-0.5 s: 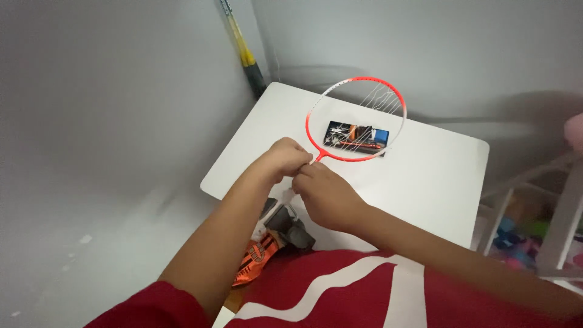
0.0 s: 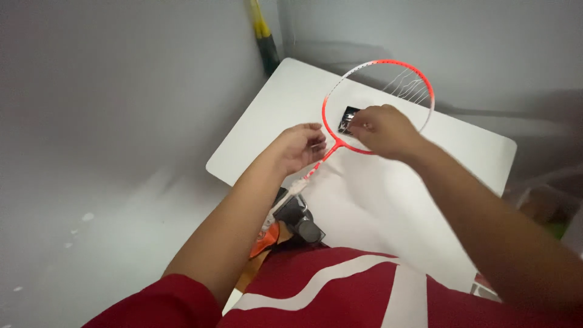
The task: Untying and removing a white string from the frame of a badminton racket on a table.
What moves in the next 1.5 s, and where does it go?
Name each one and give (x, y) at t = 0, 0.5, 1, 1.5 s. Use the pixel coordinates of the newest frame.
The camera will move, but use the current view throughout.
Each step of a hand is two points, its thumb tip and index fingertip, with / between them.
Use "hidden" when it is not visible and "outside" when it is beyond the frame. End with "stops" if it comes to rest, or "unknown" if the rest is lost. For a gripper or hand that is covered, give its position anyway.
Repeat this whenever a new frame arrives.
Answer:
left hand: (321, 135)/(322, 133) (321, 136)/(329, 132) (324, 149)/(334, 145) (313, 149)/(317, 156)
right hand: (355, 131)/(353, 128) (352, 138)/(351, 138) (350, 130)/(355, 131) (368, 110)/(369, 108)

